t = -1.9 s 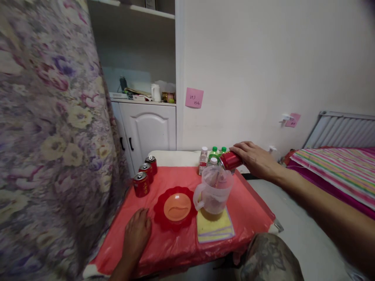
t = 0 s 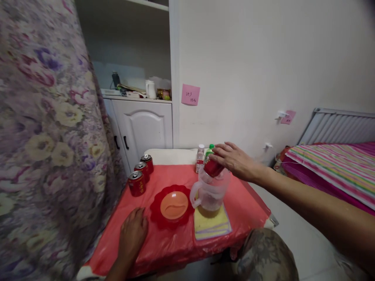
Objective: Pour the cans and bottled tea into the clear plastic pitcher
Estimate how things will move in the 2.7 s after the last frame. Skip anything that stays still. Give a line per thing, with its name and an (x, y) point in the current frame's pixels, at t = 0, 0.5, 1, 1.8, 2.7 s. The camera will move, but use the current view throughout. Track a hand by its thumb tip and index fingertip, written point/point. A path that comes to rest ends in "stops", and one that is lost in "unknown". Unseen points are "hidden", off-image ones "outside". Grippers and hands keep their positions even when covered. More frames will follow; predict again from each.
red drink can: (214, 166) (218, 168) (219, 164) (236, 222) (214, 247)
left hand: (143, 216)/(143, 208) (144, 216)/(143, 209) (144, 215)/(143, 208) (139, 218)/(143, 212) (122, 264)/(119, 251)
right hand: (222, 163)/(210, 159) (226, 161)/(213, 157) (231, 161)/(216, 156) (241, 243)/(228, 216) (230, 277)/(205, 232)

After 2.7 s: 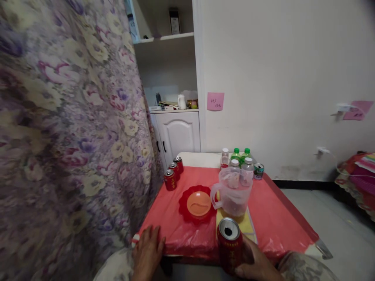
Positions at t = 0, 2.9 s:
red drink can: (230, 246) (162, 192)
left hand: (160, 238)/(158, 228) (168, 194)/(160, 189)

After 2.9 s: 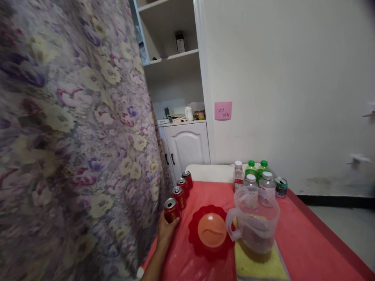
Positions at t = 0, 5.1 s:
teal drink can: (281, 187) (293, 220)

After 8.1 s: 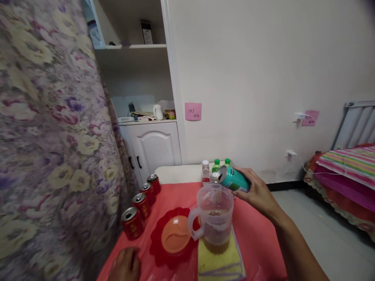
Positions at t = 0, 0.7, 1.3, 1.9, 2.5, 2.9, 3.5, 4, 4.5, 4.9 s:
teal drink can: (234, 180) (231, 183) (231, 184) (231, 185) (233, 184) (234, 183) (234, 183) (234, 185) (233, 186) (231, 187)
right hand: (235, 190)/(232, 168) (236, 192)/(228, 171) (237, 193)/(227, 172) (238, 193)/(227, 172) (240, 192)/(230, 174) (240, 191)/(230, 173) (239, 191)/(230, 173) (241, 191)/(229, 174) (244, 192)/(228, 175) (243, 191)/(225, 175)

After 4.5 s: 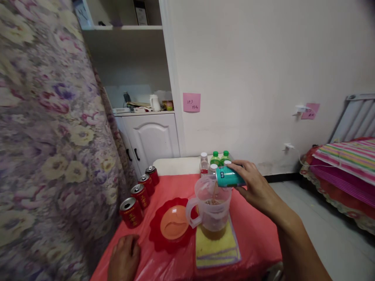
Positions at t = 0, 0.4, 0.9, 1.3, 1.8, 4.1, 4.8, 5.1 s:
teal drink can: (231, 176) (229, 178) (229, 167) (221, 175) (215, 182) (218, 182) (220, 178) (222, 172)
left hand: (136, 243)/(138, 239) (135, 243)/(138, 239) (135, 243)/(138, 239) (136, 243)/(138, 238) (136, 243)/(138, 239) (170, 264)/(176, 244) (188, 237)/(191, 220) (184, 239)/(188, 222)
right hand: (241, 183)/(226, 166) (240, 182)/(223, 166) (239, 172)/(222, 157) (232, 172)/(212, 164) (223, 177)/(207, 174) (231, 177)/(215, 168) (232, 180)/(218, 167) (229, 183)/(223, 159)

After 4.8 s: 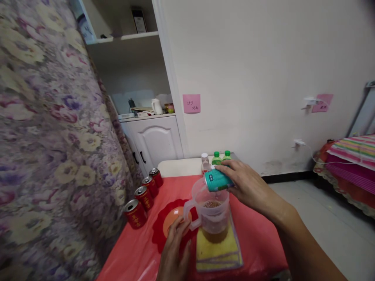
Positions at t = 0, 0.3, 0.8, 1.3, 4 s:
teal drink can: (220, 180) (222, 173) (189, 213) (168, 253) (123, 240)
left hand: (186, 240)/(190, 222) (182, 241)/(187, 225) (168, 252)/(164, 222) (163, 278)/(149, 248) unknown
right hand: (229, 182)/(214, 169) (225, 185)/(218, 161) (190, 252)/(184, 201) outside/(163, 238) (233, 178)/(235, 172)

